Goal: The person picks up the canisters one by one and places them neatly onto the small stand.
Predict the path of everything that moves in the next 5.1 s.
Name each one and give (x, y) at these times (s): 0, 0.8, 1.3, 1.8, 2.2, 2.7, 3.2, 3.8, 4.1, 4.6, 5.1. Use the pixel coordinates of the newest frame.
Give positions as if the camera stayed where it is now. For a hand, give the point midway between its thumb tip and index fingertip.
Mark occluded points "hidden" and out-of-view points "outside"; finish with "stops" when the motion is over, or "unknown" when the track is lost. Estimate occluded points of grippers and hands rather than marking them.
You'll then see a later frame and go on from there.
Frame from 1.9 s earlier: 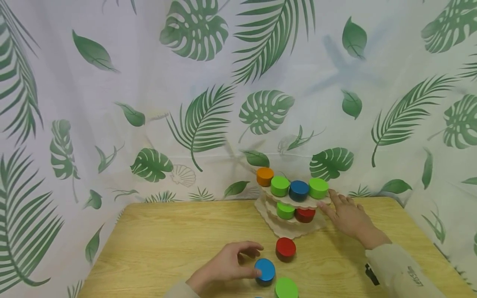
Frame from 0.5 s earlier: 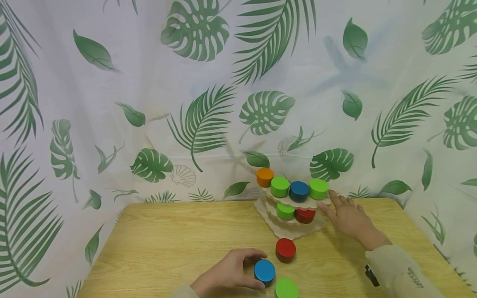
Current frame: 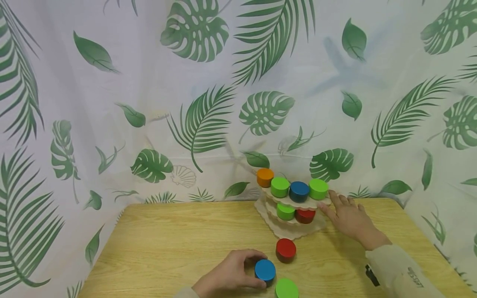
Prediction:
blue round canister: (265, 272) (264, 263) (261, 239) (260, 229) (262, 224) (264, 218) (265, 214) (266, 209) (267, 207) (267, 205) (268, 204)
left hand: (272, 260) (271, 252) (269, 230) (268, 222) (269, 216) (270, 210) (272, 206) (273, 203) (274, 200) stops

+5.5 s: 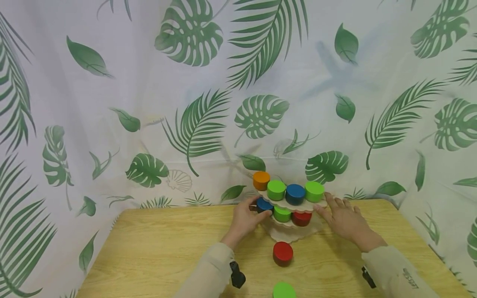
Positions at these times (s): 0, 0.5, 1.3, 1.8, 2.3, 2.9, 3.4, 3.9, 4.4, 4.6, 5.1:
left hand: (271, 199) (271, 198) (271, 197) (270, 197) (269, 198) (261, 207) (269, 225) (278, 236) (284, 240) (286, 241) (288, 242)

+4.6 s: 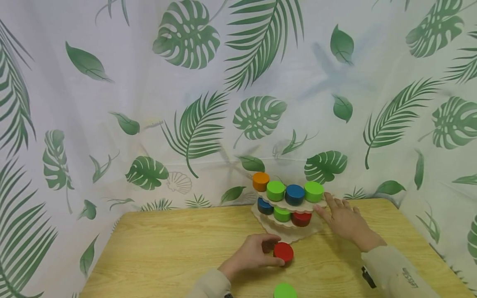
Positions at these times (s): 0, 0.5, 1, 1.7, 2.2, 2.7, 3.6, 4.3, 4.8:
red round canister: (283, 253) (284, 253) (286, 253) (292, 246) (290, 242) (291, 240) (292, 236) stops
left hand: (286, 241) (288, 243) (290, 244) (297, 238) (296, 233) (295, 231) (295, 229) stops

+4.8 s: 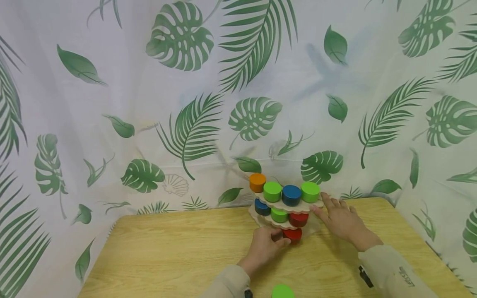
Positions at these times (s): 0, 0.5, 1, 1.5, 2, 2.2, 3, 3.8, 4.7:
green round canister: (282, 292) (282, 292) (282, 292) (282, 292) (282, 292) (282, 292) (284, 291) (281, 281) (272, 249)
left hand: (291, 228) (290, 230) (286, 239) (285, 258) (285, 269) (286, 272) (288, 275) (284, 267) (277, 239)

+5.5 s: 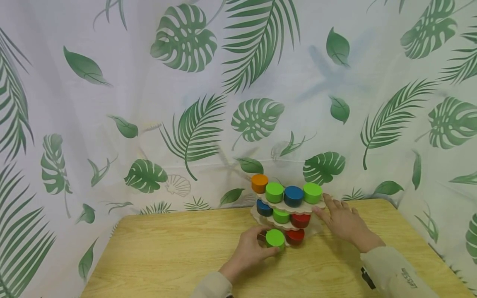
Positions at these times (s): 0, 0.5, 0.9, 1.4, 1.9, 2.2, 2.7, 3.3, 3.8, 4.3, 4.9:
left hand: (281, 231) (281, 229) (282, 226) (280, 224) (281, 223) (281, 223) (276, 226) (273, 248) (269, 268) (265, 280) (269, 289)

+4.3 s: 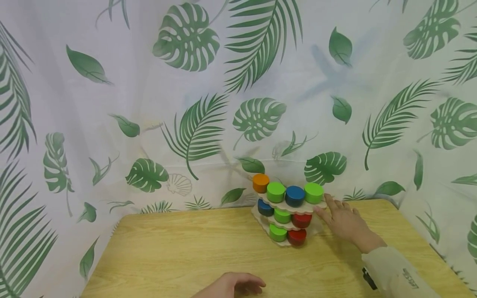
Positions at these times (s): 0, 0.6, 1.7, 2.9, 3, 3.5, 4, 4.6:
blue round canister: hidden hidden hidden (252, 250) (251, 246) (253, 235) (255, 229) (258, 225)
left hand: (266, 279) (270, 289) unknown

